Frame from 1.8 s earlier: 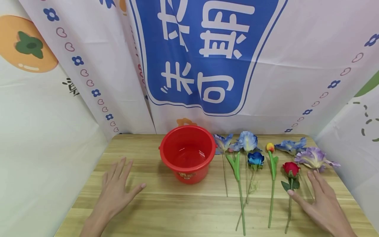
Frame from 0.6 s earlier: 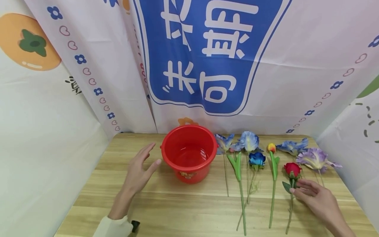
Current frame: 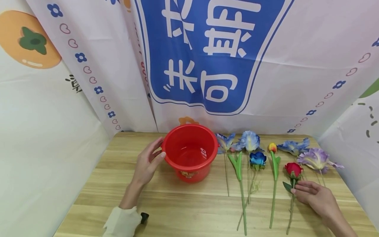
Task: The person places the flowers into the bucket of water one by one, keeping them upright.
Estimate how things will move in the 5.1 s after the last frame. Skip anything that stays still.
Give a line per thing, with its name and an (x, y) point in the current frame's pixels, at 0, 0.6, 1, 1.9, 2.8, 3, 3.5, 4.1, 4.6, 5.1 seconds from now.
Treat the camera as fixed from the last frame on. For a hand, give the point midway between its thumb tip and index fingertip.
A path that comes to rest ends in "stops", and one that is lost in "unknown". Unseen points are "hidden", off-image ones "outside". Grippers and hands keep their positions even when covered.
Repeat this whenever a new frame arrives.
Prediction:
red rose: (294, 176) (289, 175) (293, 172) (296, 155) (267, 134) (261, 130) (250, 121) (237, 110) (228, 105) (215, 102)
right hand: (288, 184) (283, 184) (286, 182) (288, 166) (259, 144) (253, 141) (242, 132) (228, 123) (219, 117) (206, 113)

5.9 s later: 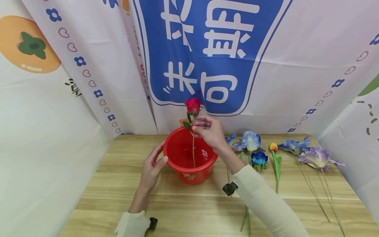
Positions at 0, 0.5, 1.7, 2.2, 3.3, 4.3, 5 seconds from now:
red rose: (194, 112) (186, 116) (186, 134) stops
right hand: (188, 123) (182, 127) (186, 128) (210, 132) (253, 149) (260, 161) (255, 169)

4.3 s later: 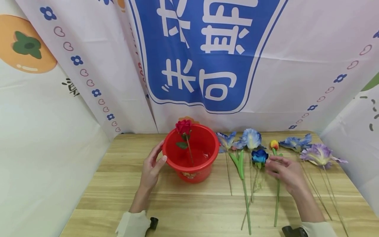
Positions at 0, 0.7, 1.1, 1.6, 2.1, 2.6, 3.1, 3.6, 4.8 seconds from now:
blue rose with gold stem: (259, 163) (259, 162) (257, 161) (260, 155) (267, 148) (268, 145) (267, 142) (258, 134) (235, 101)
right hand: (261, 159) (255, 167) (254, 166) (254, 162) (261, 155) (263, 152) (260, 150) (253, 142) (232, 109)

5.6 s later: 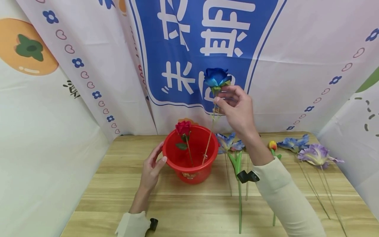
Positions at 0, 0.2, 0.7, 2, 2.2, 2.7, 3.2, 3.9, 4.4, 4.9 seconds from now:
blue rose with gold stem: (216, 87) (215, 86) (210, 97) (198, 115) (195, 116) (193, 120) stops
right hand: (212, 94) (211, 93) (205, 104) (195, 120) (193, 121) (199, 122) (220, 128) (243, 138) (260, 144) (273, 153)

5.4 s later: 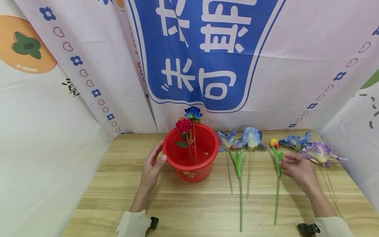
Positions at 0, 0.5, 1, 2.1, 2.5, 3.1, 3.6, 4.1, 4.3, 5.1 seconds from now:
yellow-orange tulip: (278, 166) (278, 165) (278, 161) (259, 133) (247, 122) (229, 109) (218, 102) (199, 103) (194, 101) (179, 113)
right hand: (276, 159) (273, 162) (274, 159) (254, 134) (241, 123) (224, 108) (213, 101) (195, 100) (189, 97) (175, 110)

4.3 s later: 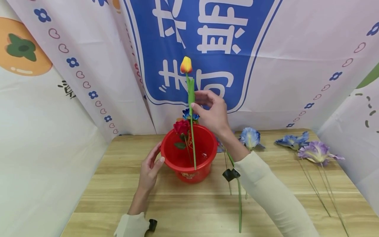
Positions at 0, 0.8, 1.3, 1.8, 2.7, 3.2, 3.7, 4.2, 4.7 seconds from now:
yellow-orange tulip: (191, 102) (177, 114) (174, 124) (175, 130) (174, 135) stops
right hand: (187, 99) (173, 111) (171, 124) (171, 129) (220, 124) (245, 133) (251, 140) (247, 148) (244, 152)

